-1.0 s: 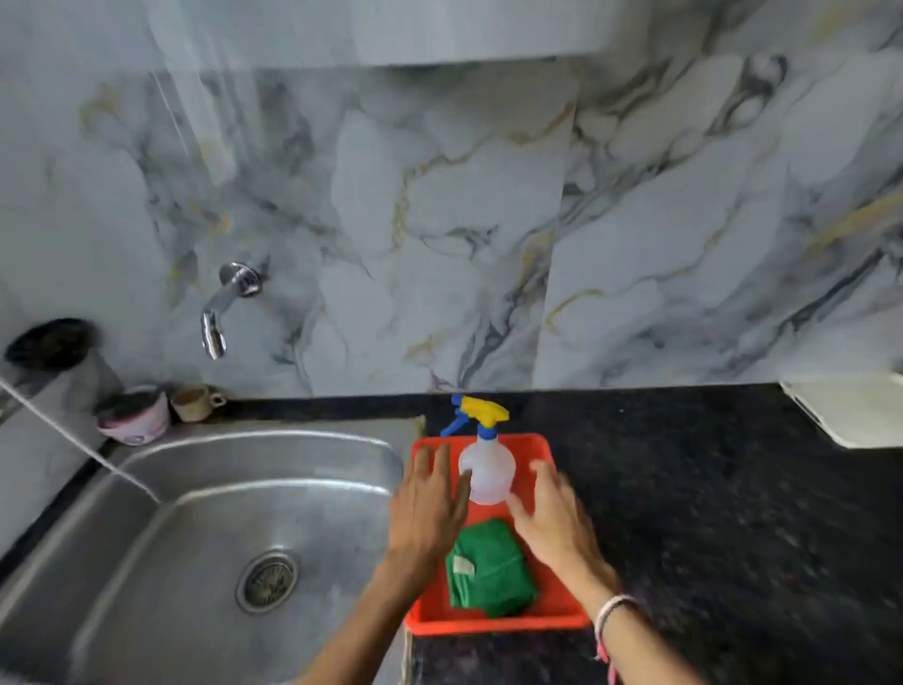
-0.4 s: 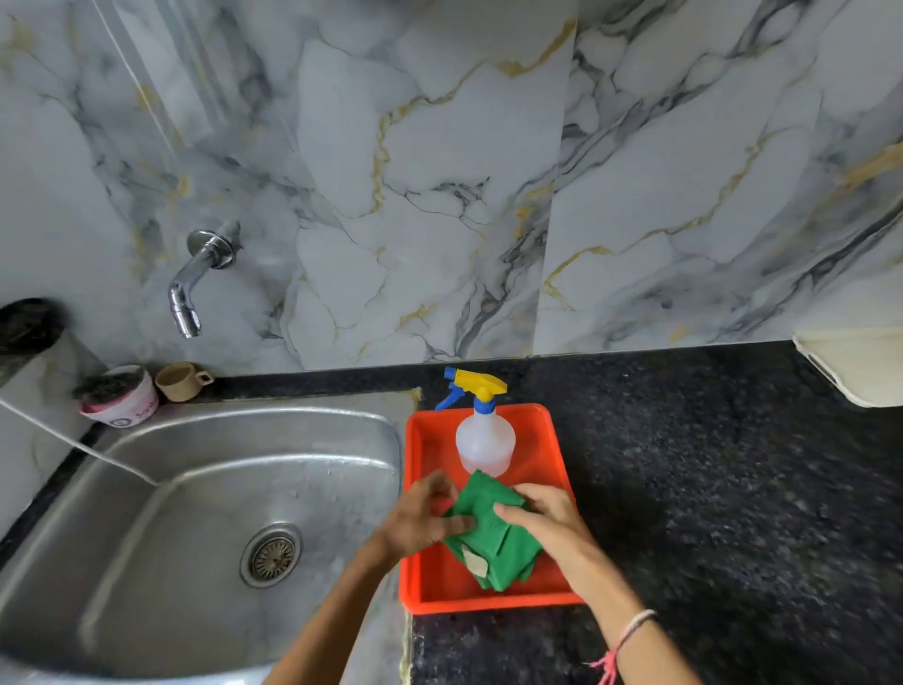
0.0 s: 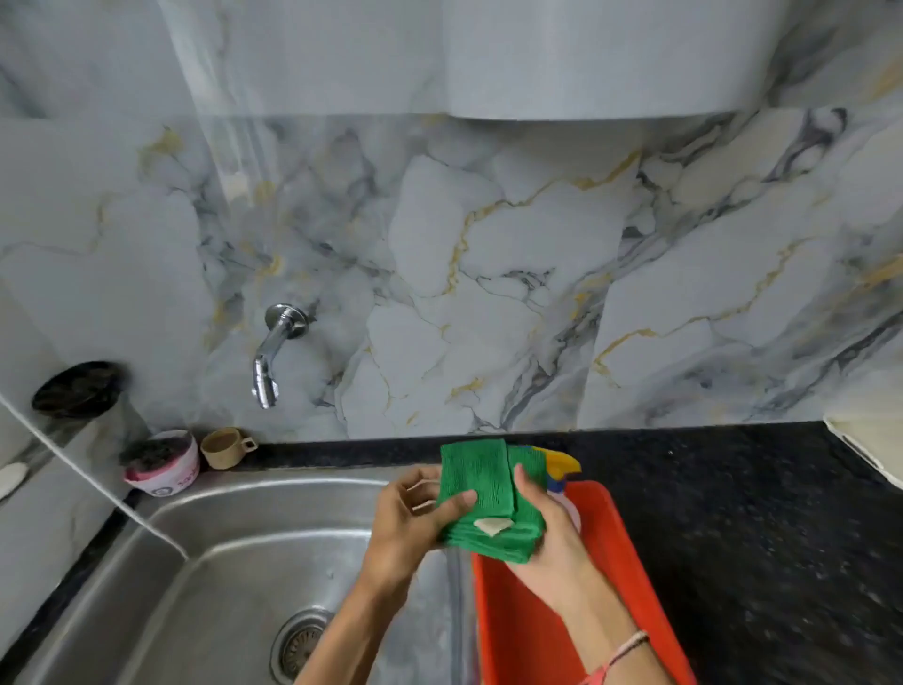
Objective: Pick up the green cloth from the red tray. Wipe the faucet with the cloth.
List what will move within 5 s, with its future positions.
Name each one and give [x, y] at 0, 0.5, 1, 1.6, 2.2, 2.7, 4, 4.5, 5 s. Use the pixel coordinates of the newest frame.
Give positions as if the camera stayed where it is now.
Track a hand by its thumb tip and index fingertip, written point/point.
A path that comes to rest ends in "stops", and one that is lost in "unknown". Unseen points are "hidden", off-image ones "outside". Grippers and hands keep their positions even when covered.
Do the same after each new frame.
green cloth: [492, 499] [340, 362] [298, 334] [243, 339] [255, 328] [249, 349] [267, 388] [249, 352] [321, 477]
left hand: [478, 499]/[461, 481] [217, 292]/[186, 261] [232, 256]/[206, 215] [231, 257]/[206, 216] [230, 259]/[207, 217] [231, 259]/[207, 219] [231, 261]/[206, 219] [233, 261]/[210, 220] [243, 319]/[250, 314]
right hand: [497, 472]/[462, 473] [339, 368]/[337, 348] [322, 363]/[297, 316] [246, 334]/[242, 337] [250, 341]/[258, 309] [244, 349]/[261, 329] [244, 382]/[250, 378] [234, 377]/[251, 328] [318, 476]/[319, 456]

